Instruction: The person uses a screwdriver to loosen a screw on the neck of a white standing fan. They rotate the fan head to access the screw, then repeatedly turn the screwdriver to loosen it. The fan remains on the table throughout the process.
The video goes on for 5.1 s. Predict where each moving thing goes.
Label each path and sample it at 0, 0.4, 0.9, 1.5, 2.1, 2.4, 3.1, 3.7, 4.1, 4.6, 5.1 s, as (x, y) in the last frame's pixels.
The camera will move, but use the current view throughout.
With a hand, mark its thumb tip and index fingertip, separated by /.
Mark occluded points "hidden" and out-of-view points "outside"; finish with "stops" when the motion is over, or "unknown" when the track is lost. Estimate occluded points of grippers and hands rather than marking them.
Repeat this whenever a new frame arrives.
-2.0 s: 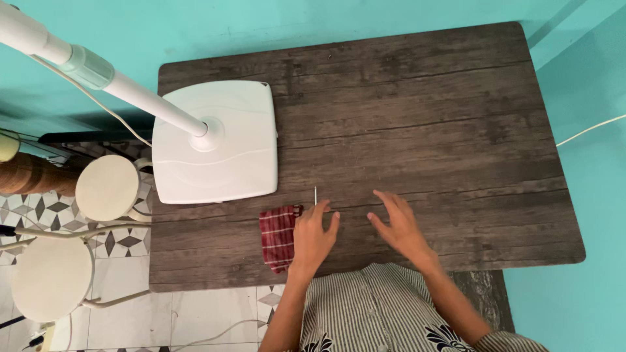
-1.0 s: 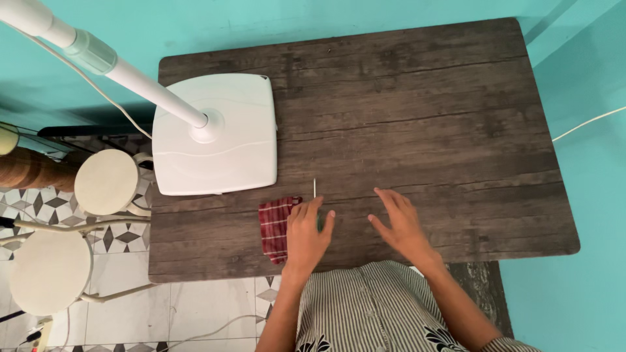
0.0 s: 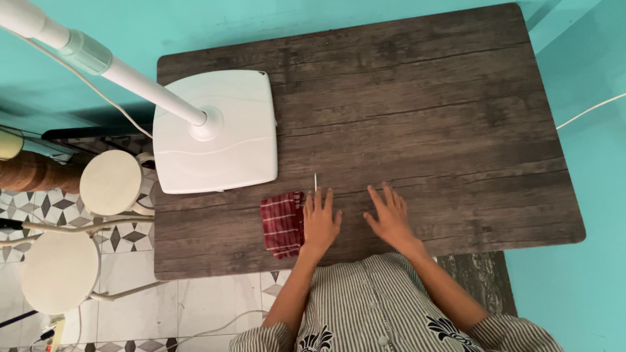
white standing fan: (88, 54) (88, 54) (88, 54) (88, 54) (88, 54) (88, 54) (88, 54) (88, 54) (88, 54) (88, 54) (67, 17)
left hand: (339, 212)/(329, 190) (339, 222)/(330, 206) (322, 226)/(318, 216) (330, 211)/(323, 201) (325, 208)/(317, 195) (295, 207)/(286, 193) (189, 212)/(181, 200) (151, 198)/(128, 181) (84, 144)/(37, 126) outside outside
right hand: (365, 215)/(371, 187) (364, 225)/(369, 202) (361, 223)/(366, 207) (363, 207)/(369, 186) (362, 201)/(367, 180) (335, 202)/(340, 180) (227, 208)/(232, 184) (187, 191)/(187, 165) (137, 148)/(124, 117) (82, 97)/(59, 33) (59, 59)/outside

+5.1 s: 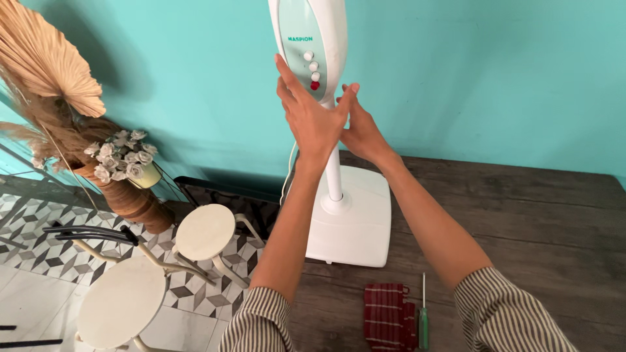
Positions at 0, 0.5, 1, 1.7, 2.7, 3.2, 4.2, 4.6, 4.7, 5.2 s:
white standing fan: (330, 102) (332, 139) (331, 137) (332, 137) (337, 163) (332, 154) (329, 138) (329, 155) (330, 157) (326, 144)
left hand: (358, 88)/(273, 59) (350, 76)/(271, 43) (346, 82)/(270, 39) (338, 82)/(273, 26) (354, 73)/(280, 57) (348, 76)/(279, 51) (332, 81)/(281, 32) (333, 85)/(287, 61) (334, 84)/(294, 66) (332, 85)/(298, 65)
right hand: (329, 126)/(343, 84) (326, 117)/(336, 94) (325, 116)/(332, 97) (323, 110)/(328, 100) (316, 117)/(332, 94) (318, 112)/(334, 96) (316, 115)/(325, 105) (318, 114)/(325, 98) stops

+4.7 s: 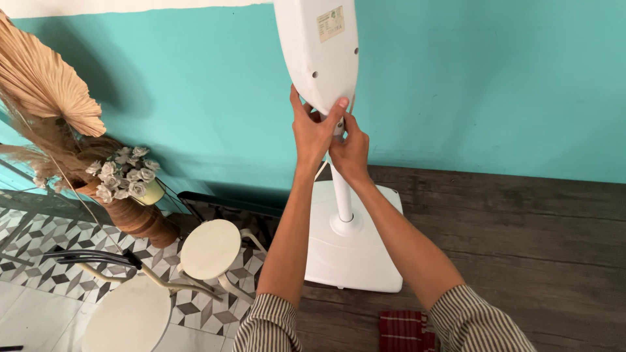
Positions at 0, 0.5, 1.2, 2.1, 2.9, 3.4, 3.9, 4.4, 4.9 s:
white standing fan: (337, 174) (334, 161) (339, 179) (335, 160) (338, 155) (347, 150) stops
left hand: (344, 102)/(299, 81) (342, 103)/(303, 80) (337, 104)/(315, 75) (341, 100)/(312, 79) (343, 100)/(302, 82) (333, 110)/(297, 94) (366, 181)/(345, 161) (410, 248)/(395, 228) (441, 294)/(432, 274)
right hand: (326, 132)/(335, 112) (324, 133)/(334, 113) (322, 131)/(339, 117) (327, 132)/(334, 120) (330, 131)/(334, 117) (335, 135)/(354, 110) (381, 183)/(392, 157) (427, 247)/(436, 226) (469, 297)/(479, 279)

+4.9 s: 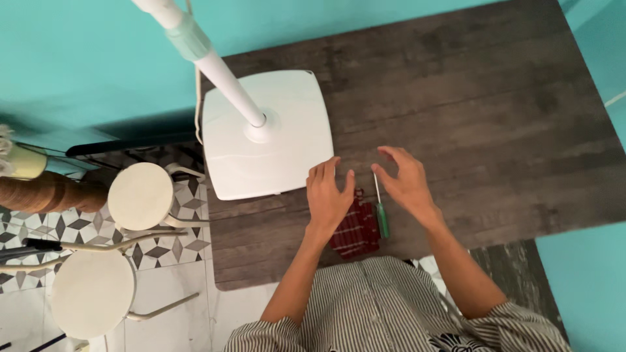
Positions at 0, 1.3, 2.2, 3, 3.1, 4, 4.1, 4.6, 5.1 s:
white standing fan: (190, 40) (190, 40) (190, 40) (190, 40) (190, 40) (190, 40) (190, 40) (200, 55) (203, 55)
green-handled screwdriver: (379, 204) (378, 203) (344, 168) (302, 133) (294, 128) (249, 84) (250, 84) (243, 67) (226, 56)
left hand: (350, 173)/(338, 158) (385, 219)/(377, 216) (349, 188)/(341, 166) (258, 153)/(241, 138) (247, 143)/(231, 127) (161, 27)/(113, 10) (160, 22)/(111, 6) outside outside
right hand: (374, 167)/(381, 147) (400, 211)/(405, 198) (347, 200)/(345, 167) (306, 159)/(307, 136) (299, 154)/(300, 129) (265, 113)/(267, 80) (267, 112)/(268, 78) (265, 95)/(262, 61) (251, 84)/(245, 51)

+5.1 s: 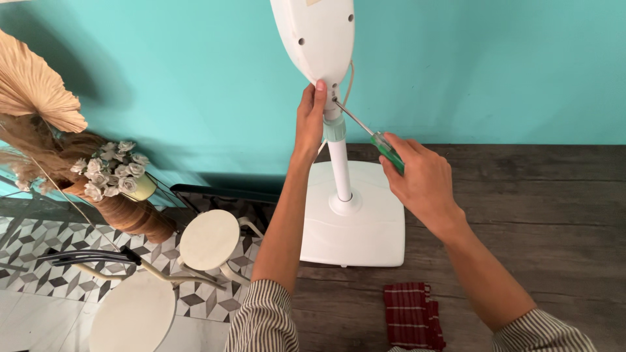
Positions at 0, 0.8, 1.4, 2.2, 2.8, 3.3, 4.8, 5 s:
left hand: (318, 83)/(324, 84) (319, 76)/(328, 86) (317, 80)/(319, 85) (320, 81)/(320, 82) (319, 85)/(319, 84) (319, 87)/(319, 85) (301, 88)/(317, 84) (303, 89)/(316, 85)
right hand: (383, 159)/(387, 136) (382, 158)/(387, 135) (376, 157)/(381, 140) (371, 154)/(379, 136) (370, 149)/(382, 148) (374, 143)/(382, 147) (385, 143)/(375, 136) (378, 146)/(369, 141)

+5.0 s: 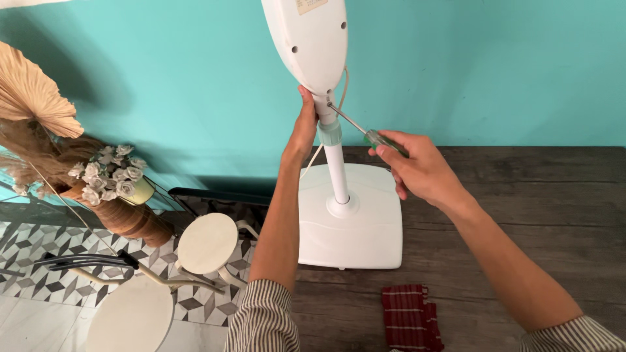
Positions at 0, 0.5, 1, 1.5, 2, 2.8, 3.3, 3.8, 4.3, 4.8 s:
right hand: (377, 147)/(368, 141) (375, 158)/(376, 132) (389, 142)/(379, 133) (378, 156)/(376, 139) (376, 162)/(373, 137) (372, 161)/(378, 153) (365, 165)/(370, 130) (374, 156)/(372, 141) (379, 162)/(375, 134) (376, 161)/(378, 134)

